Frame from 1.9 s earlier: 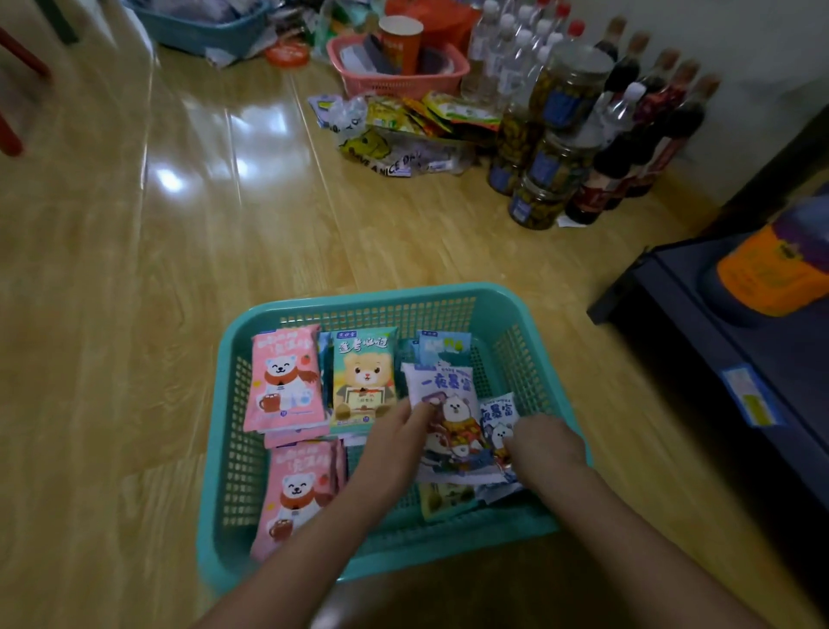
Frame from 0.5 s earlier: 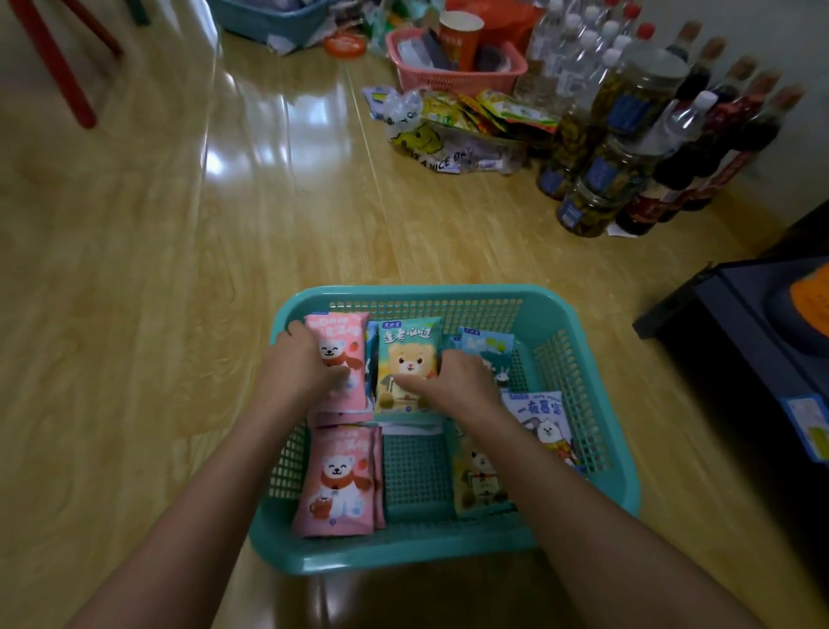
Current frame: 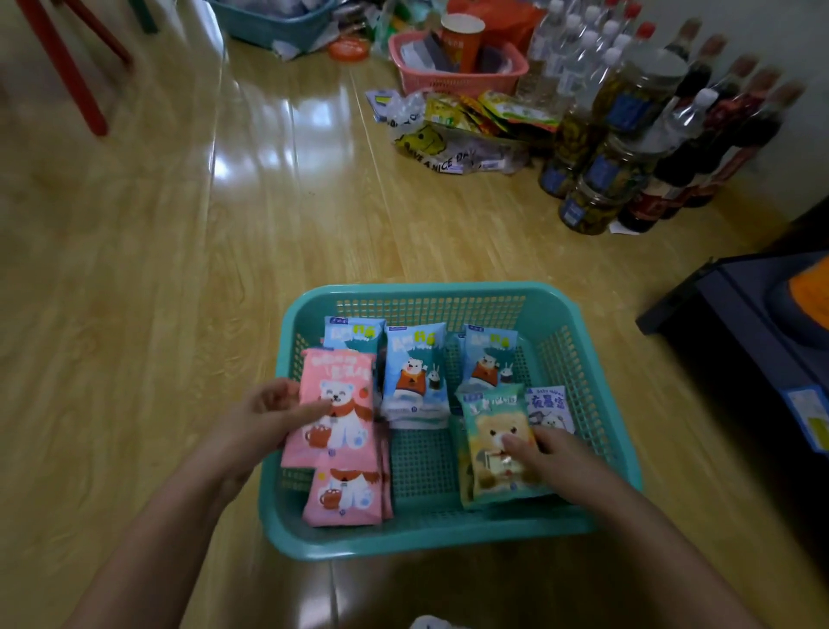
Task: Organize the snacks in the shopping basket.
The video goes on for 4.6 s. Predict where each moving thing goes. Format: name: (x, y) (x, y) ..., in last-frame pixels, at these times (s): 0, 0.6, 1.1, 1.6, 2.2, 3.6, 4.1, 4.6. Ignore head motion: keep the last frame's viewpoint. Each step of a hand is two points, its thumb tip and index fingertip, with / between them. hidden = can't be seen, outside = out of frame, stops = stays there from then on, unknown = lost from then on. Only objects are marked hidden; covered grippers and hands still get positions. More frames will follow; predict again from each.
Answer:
pink snack packet: (334, 409) (349, 471) stops
green snack packet: (500, 441) (465, 458) (466, 447) stops
blue snack packet: (352, 337) (352, 337) (348, 357) (354, 356) (389, 334) (498, 350) stops
blue snack packet: (416, 368) (416, 368) (416, 369) (421, 360) (495, 360) hidden hidden hidden
purple snack packet: hidden hidden hidden hidden (340, 358) (366, 349) (414, 369) (522, 423)
purple snack packet: hidden hidden hidden hidden (424, 377) (413, 372) (544, 401) (564, 432)
left hand: (326, 408)/(324, 404) (347, 461)/(324, 463) (361, 360)/(322, 349) (370, 367)/(331, 362) (394, 335)/(380, 355) (378, 372)/(346, 346) (419, 369)/(401, 366) (510, 415)/(508, 419)
right hand: (499, 435)/(500, 457) (459, 423)/(490, 415) (411, 368)/(446, 360) (434, 340)/(445, 356) (522, 349)/(528, 364) (400, 378)/(446, 351) (540, 391)/(553, 361) (581, 414)/(585, 418)

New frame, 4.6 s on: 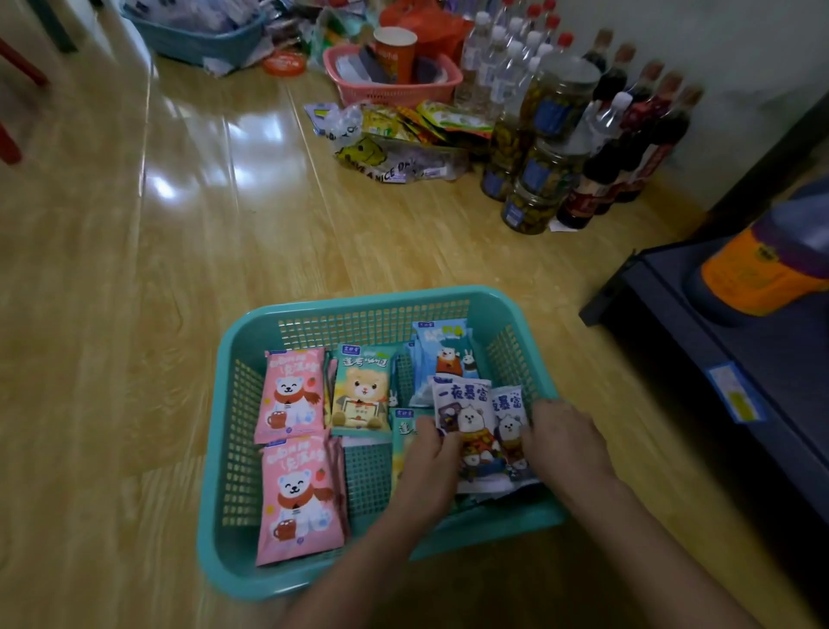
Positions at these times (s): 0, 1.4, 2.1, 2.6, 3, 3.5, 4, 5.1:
purple snack packet: (468, 428) (504, 425) stops
pink snack packet: (291, 393) (300, 387) (298, 469) (301, 486) stops
green snack packet: (361, 388) (351, 384) (413, 464) (408, 469) (408, 469) (408, 469) (408, 469) hidden
green snack packet: hidden hidden (291, 388) (291, 388) (300, 385) (299, 366) (330, 385) (415, 462)
blue snack packet: hidden hidden (366, 395) (366, 395) (363, 391) (344, 380) (446, 350) (455, 352)
left hand: (455, 422)/(455, 426) (315, 403)/(282, 381) (294, 465)/(279, 490) (288, 413)/(274, 406) (321, 399)/(280, 383) (298, 359)/(279, 359) (319, 382)/(327, 379) (307, 369)/(293, 369)
right hand: (526, 411)/(531, 416) (347, 404)/(387, 366) (423, 453)/(436, 469) (392, 410)/(409, 398) (351, 395)/(395, 346) (345, 377)/(364, 364) (450, 331)/(470, 326) (359, 362)/(368, 347)

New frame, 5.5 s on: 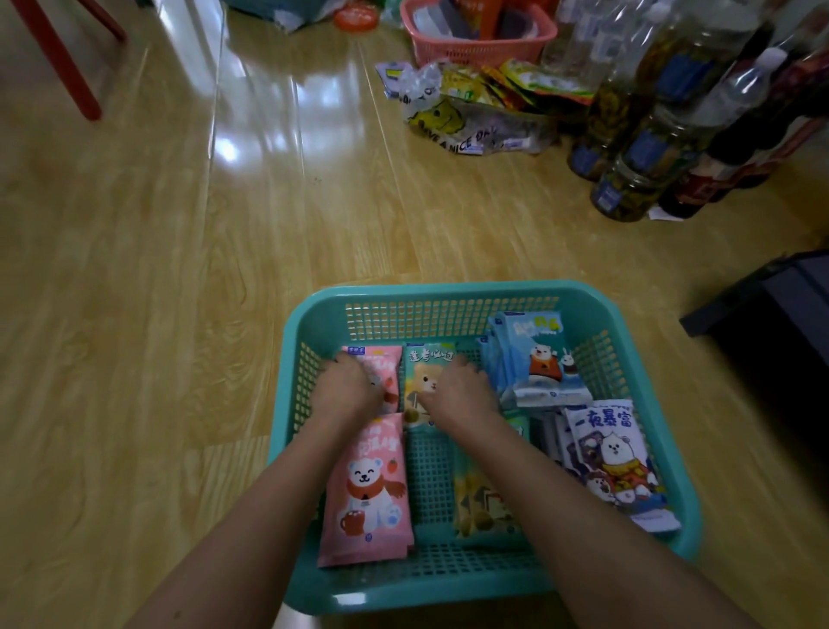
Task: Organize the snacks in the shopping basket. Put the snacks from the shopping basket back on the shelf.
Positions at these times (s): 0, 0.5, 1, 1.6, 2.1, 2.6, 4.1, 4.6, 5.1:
teal plastic basket: (475, 437) (475, 437) (475, 437) (475, 437) (476, 440) (535, 229) hidden hidden hidden
pink snack packet: (376, 376) (364, 348) (374, 501) (367, 502) hidden hidden hidden hidden hidden
green snack packet: (426, 383) (427, 349) (508, 492) (518, 491) hidden hidden hidden hidden hidden
left hand: (380, 385)/(344, 360) (357, 326)/(344, 327) (367, 468)/(349, 462) (339, 464)/(305, 464) (299, 437)/(320, 419) (81, 242)/(136, 206) unknown
right hand: (416, 388)/(464, 352) (433, 336)/(452, 331) (507, 476)/(519, 472) (556, 452)/(573, 446) (638, 416)/(622, 413) outside unknown

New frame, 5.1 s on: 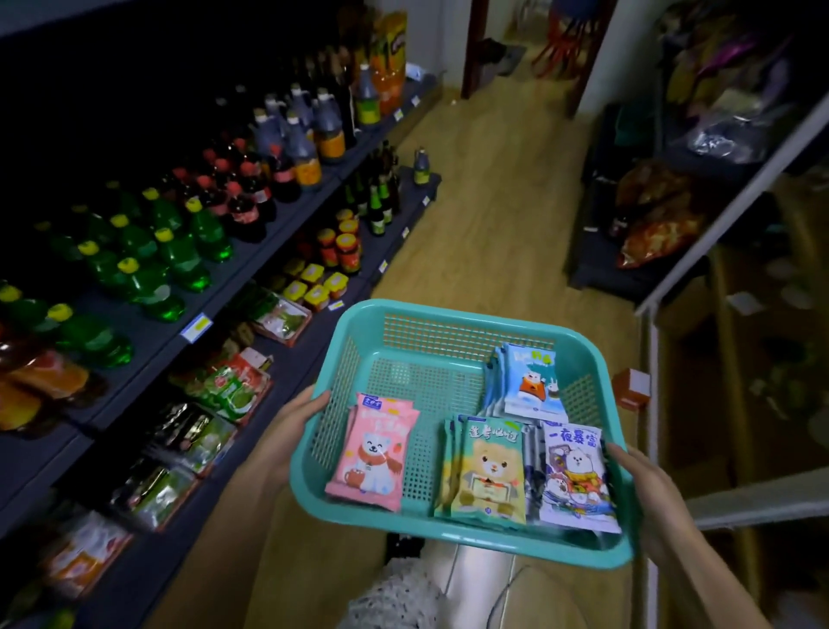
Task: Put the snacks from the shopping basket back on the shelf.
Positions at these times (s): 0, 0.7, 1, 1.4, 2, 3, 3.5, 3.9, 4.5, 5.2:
teal plastic basket: (466, 431) (521, 218) (491, 181) (428, 198) (407, 282) (380, 292) stops
stack of pink snack packets: hidden hidden hidden hidden hidden (400, 342) (399, 316) (405, 306) (372, 252) (294, 68)
stack of pink snack packets: hidden hidden hidden hidden hidden hidden (397, 348) (399, 346) (362, 294) (257, 126)
left hand: (333, 393)/(349, 386) (425, 230)/(432, 229) (413, 222)/(419, 217) (378, 245)/(384, 246) (381, 322)/(388, 322) (387, 340)/(382, 339) (395, 346)/(394, 350) (404, 340)/(397, 346) (368, 290)/(363, 291) (257, 109)/(251, 122)
right hand: (603, 446)/(588, 448) (600, 214)/(598, 231) (543, 165)/(539, 176) (463, 179)/(462, 183) (426, 261)/(424, 261) (397, 341)/(390, 333) (396, 320)/(394, 320) (402, 309)/(399, 310) (367, 254)/(361, 254) (285, 60)/(272, 69)

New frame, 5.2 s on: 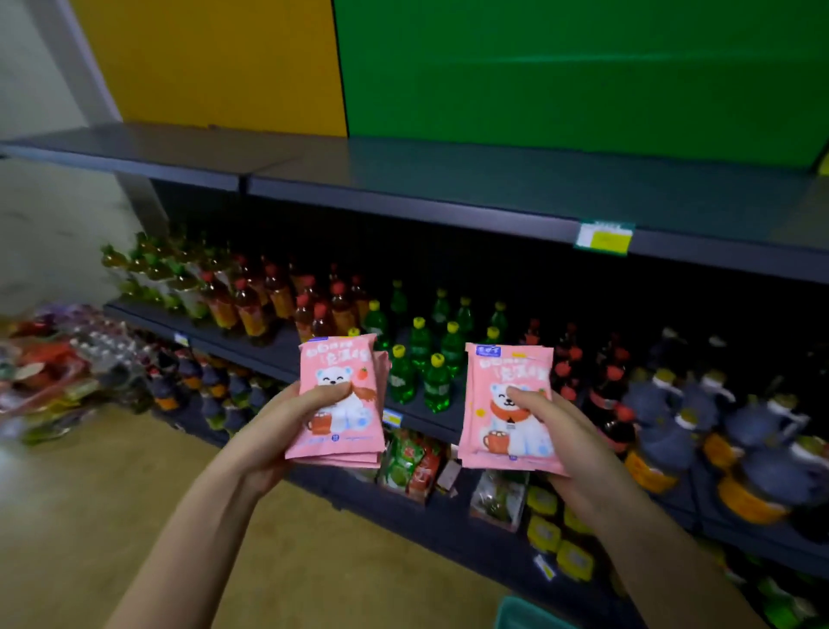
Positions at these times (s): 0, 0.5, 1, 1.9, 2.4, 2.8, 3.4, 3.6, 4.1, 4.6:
stack of pink snack packets: (510, 407) (379, 197) (390, 127) (393, 141) stops
stack of pink snack packets: (339, 401) (259, 199) (311, 127) (353, 134) stops
left hand: (354, 393)/(361, 393) (272, 187)/(280, 205) (322, 120)/(323, 127) (350, 113)/(341, 119) (332, 112)/(343, 125) (360, 293)/(366, 297) (422, 547)/(420, 556) (488, 570)/(483, 578) (565, 611)/(561, 610) outside
right hand: (504, 391)/(493, 382) (370, 183)/(360, 187) (385, 117)/(382, 121) (392, 118)/(415, 135) (403, 145)/(395, 142) (460, 416)/(469, 406) outside outside outside outside

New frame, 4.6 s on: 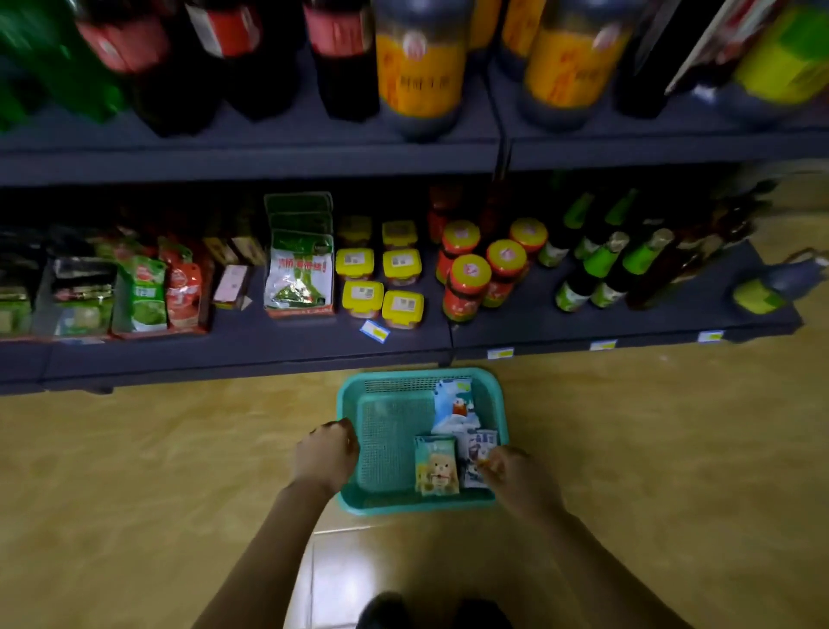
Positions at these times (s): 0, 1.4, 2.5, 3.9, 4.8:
stack of green snack packets: (437, 466) (503, 465) (481, 457) hidden hidden
left hand: (351, 434)/(351, 434) (448, 453)/(417, 455) (436, 460)/(433, 453) unknown
right hand: (478, 463)/(486, 462) (490, 464)/(494, 454) (471, 452)/(477, 446) unknown

